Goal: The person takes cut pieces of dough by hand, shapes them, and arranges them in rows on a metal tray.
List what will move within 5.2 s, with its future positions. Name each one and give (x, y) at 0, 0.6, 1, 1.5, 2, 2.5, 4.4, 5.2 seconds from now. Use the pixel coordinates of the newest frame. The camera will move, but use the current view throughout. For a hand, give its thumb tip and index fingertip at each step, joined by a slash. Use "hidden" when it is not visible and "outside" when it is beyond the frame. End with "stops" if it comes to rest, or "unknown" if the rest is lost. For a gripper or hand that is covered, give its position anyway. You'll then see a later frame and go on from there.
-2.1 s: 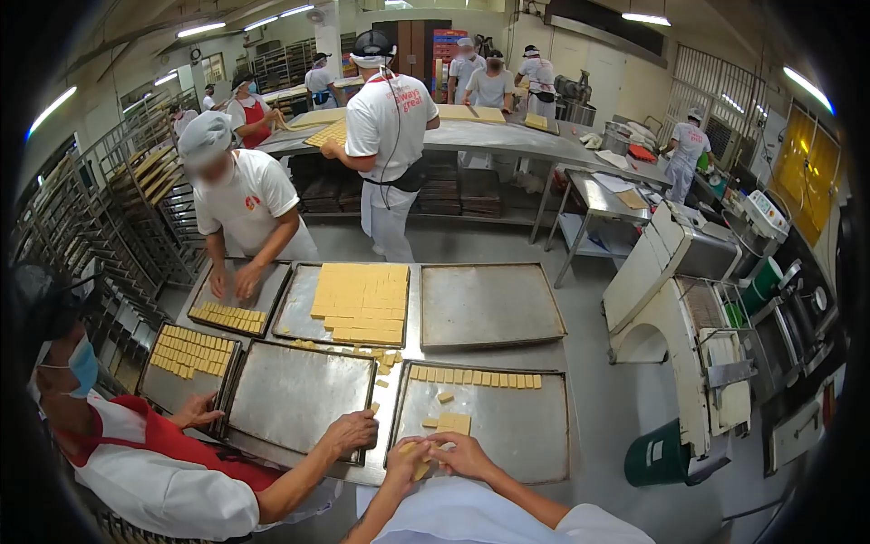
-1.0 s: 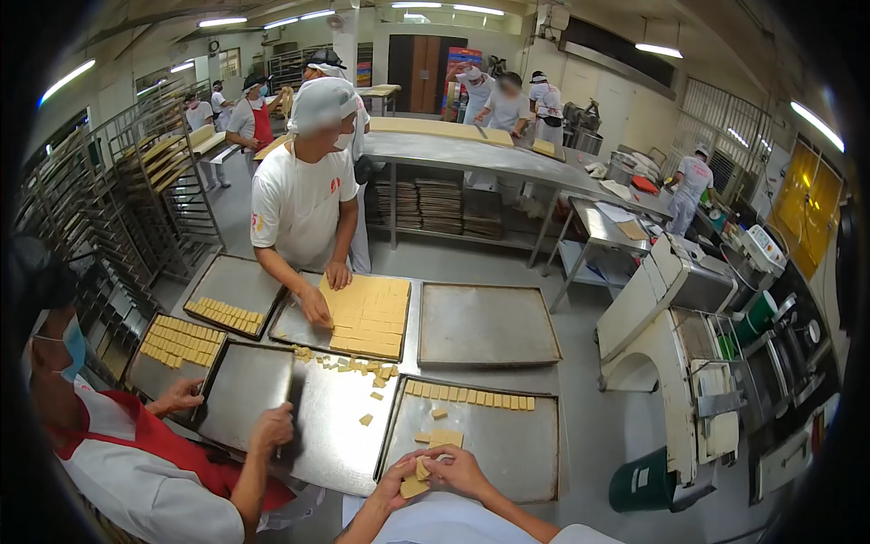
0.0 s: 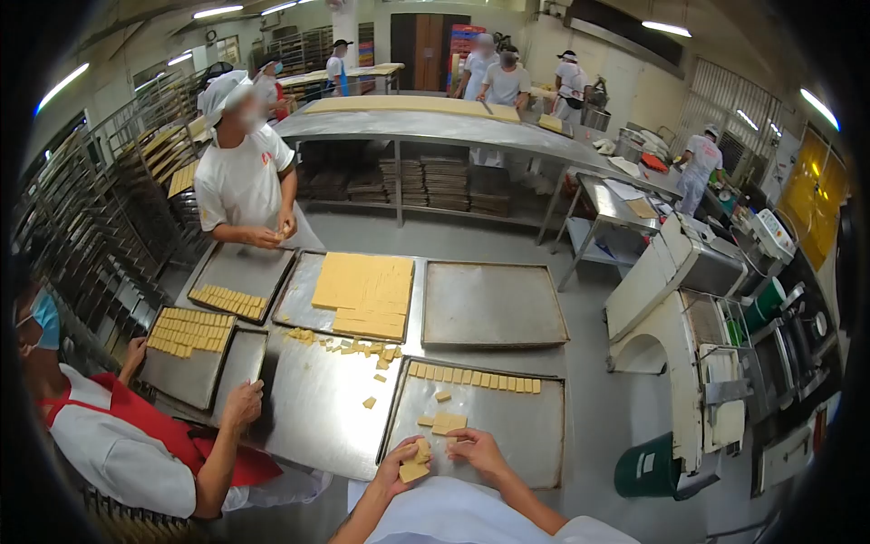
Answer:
small yellow dough piece: (451, 445) (481, 430) (474, 429) (470, 428) (470, 425) (480, 422) (544, 385) (547, 387)
left hand: (415, 447)/(422, 439) (403, 444)/(413, 431) stops
right hand: (450, 446)/(448, 436) (480, 429)/(480, 423) (477, 427)/(476, 421) (473, 427)/(472, 421) (475, 422)/(474, 417) (482, 419)/(480, 413) (549, 390)/(550, 380) (481, 396)/(480, 385)

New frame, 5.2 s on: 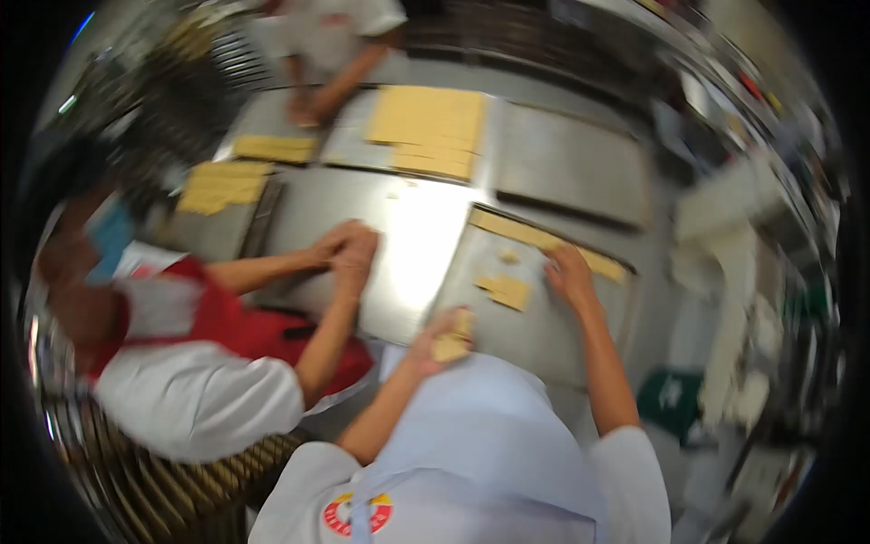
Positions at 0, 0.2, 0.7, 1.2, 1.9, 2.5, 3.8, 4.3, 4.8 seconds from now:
handful of yellow dough pieces: (453, 343) (463, 337) (460, 338) (467, 333) (479, 348) (489, 325) (490, 309) (475, 311) (469, 306)
small yellow dough piece: hidden hidden hidden hidden (504, 324) (516, 313) (505, 309) (484, 313) (483, 306)
left hand: (452, 318)/(466, 308) (461, 309)/(477, 299) (468, 308)/(471, 301) (480, 308)/(481, 299) (491, 322)/(494, 317) (510, 322)/(507, 310) (505, 312)/(503, 296) (493, 313)/(488, 302) (484, 305)/(481, 295)
right hand: (550, 266)/(551, 253) (514, 261)/(513, 247) (465, 323)/(461, 306) (484, 321)/(477, 306) (500, 327)/(501, 312) (517, 310)/(519, 297) (516, 299)/(512, 292) (494, 305)/(491, 299) (492, 300)/(488, 295)

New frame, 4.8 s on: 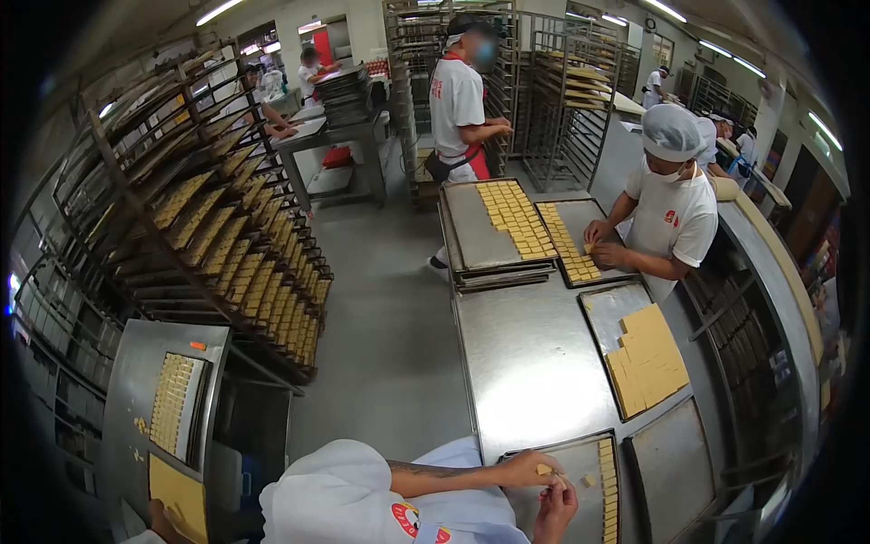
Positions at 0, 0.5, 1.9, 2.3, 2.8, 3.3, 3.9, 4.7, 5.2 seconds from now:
handful of yellow dough pieces: (545, 471) (537, 481) (529, 501) (519, 475) (519, 478) (519, 476) (514, 474) (542, 478) (560, 481)
small yellow dough piece: (557, 480) (555, 488) outside outside stops
small yellow dough piece: (590, 480) (590, 480) (590, 480) (590, 480) (590, 480) (590, 480) (590, 480) (555, 483) (563, 489)
left hand: (555, 480)/(558, 474) (548, 493)/(547, 486) (556, 490)/(553, 496) (543, 459)/(541, 466) (543, 462)/(542, 469) (544, 460)/(542, 468) (536, 462)/(534, 466) (557, 483)/(559, 479) (566, 499)/(566, 492)
right hand: (559, 483)/(559, 478) (551, 495)/(553, 492) outside outside outside outside (615, 520)/(621, 515) (576, 489)/(574, 478) (573, 498)/(577, 488)

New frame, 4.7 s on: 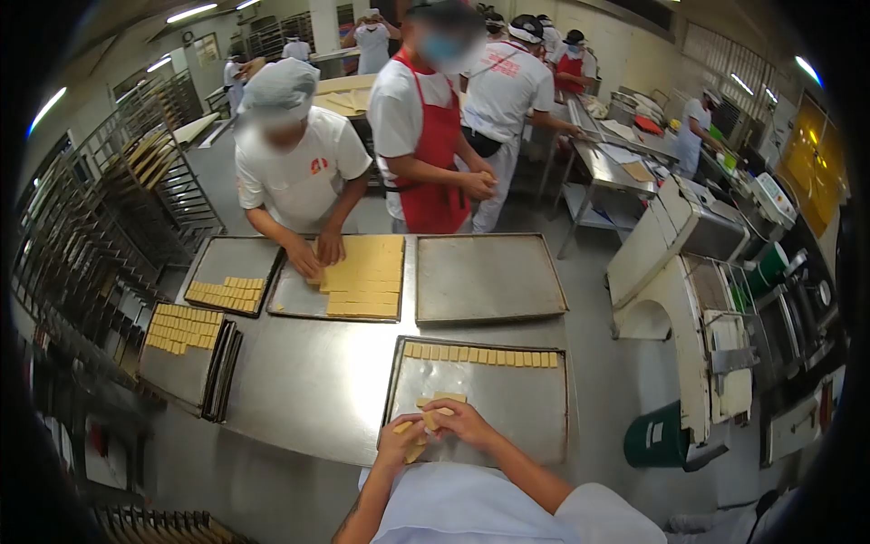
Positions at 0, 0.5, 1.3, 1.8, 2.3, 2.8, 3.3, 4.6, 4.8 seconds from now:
handful of yellow dough pieces: (412, 438) (418, 426) (416, 416) (414, 414) (417, 431) (394, 452) stops
small yellow dough piece: (431, 419) (439, 415) (446, 406) (444, 407) (453, 409) (566, 363) (563, 358) stops
left hand: (423, 425)/(421, 420) (441, 425)/(434, 422) (441, 413)/(434, 407) (439, 412)/(433, 407) (424, 416)/(424, 411) (388, 430)/(394, 427) stops
right hand: (434, 413)/(424, 409) (443, 419)/(436, 409) (448, 411)/(442, 397) (447, 409)/(442, 393) (458, 408)/(452, 395) (565, 363)/(567, 355) (565, 357)/(566, 351) (557, 368)/(557, 352) (555, 367)/(556, 353)

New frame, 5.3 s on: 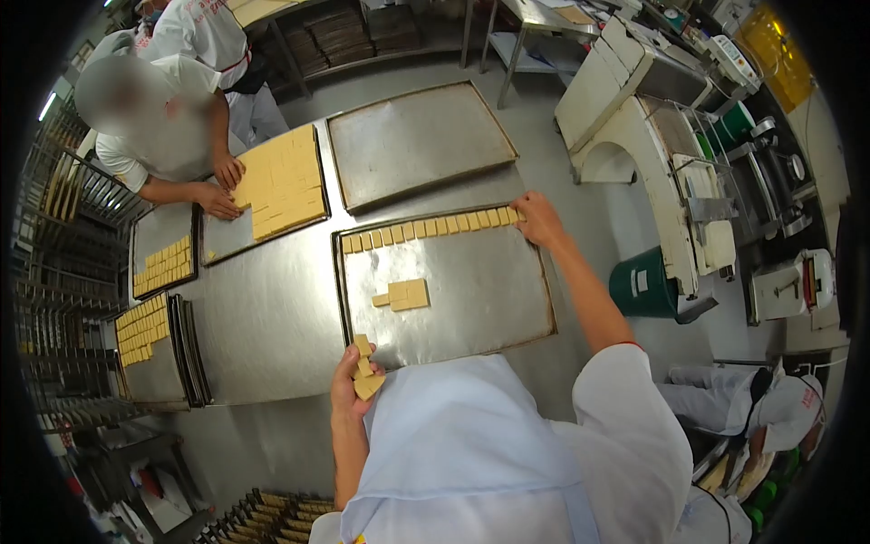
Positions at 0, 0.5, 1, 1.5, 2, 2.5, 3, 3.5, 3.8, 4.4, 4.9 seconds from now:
handful of yellow dough pieces: (366, 373) (374, 364) (388, 359) (370, 352) (360, 369) (357, 371) (352, 358) (376, 356) (374, 375) (377, 367) (382, 361)
small yellow dough piece: hidden hidden (398, 331) (378, 327) (351, 262) (346, 269) (351, 264) stops
left hand: (351, 350)/(359, 344) (363, 343)/(368, 335) (398, 339)/(397, 334) (381, 336)/(381, 330) (337, 344)/(351, 341) (346, 357)/(350, 341) (346, 346)/(347, 326) (386, 345)/(378, 328) (379, 365)/(370, 351) (378, 354)/(372, 340) (383, 347)/(379, 333)
right hand: (518, 224)/(515, 206) (471, 244)/(470, 230) (400, 327)/(400, 319) (384, 328)/(384, 321) (352, 270)/(354, 261) (354, 274)/(353, 265) (354, 276)/(354, 263) (384, 336)/(377, 323) (376, 367)/(366, 353) outside outside

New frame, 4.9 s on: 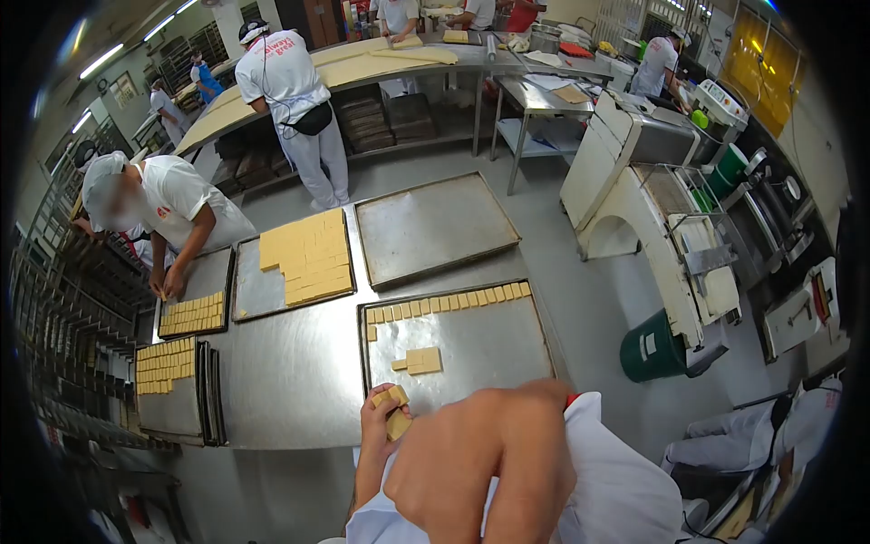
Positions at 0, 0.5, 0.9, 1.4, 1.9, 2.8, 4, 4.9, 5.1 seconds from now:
handful of yellow dough pieces: (394, 412) (380, 401) (380, 395) (362, 384) (365, 384) (363, 396) hidden (357, 409) (358, 408)
small yellow dough piece: hidden hidden (395, 377) (386, 370) (390, 369) (392, 365) (377, 331) stops
left hand: (396, 400)/(393, 388) (387, 391)/(378, 384) (395, 385)/(386, 378) (381, 377)/(376, 373) (389, 376)/(381, 371) (370, 378)/(366, 375) unknown
right hand: outside (392, 370)/(386, 356) (398, 380)/(391, 370) (390, 370)/(381, 359) (394, 371)/(385, 358) (397, 360)/(391, 350) (380, 337)/(380, 326) stops

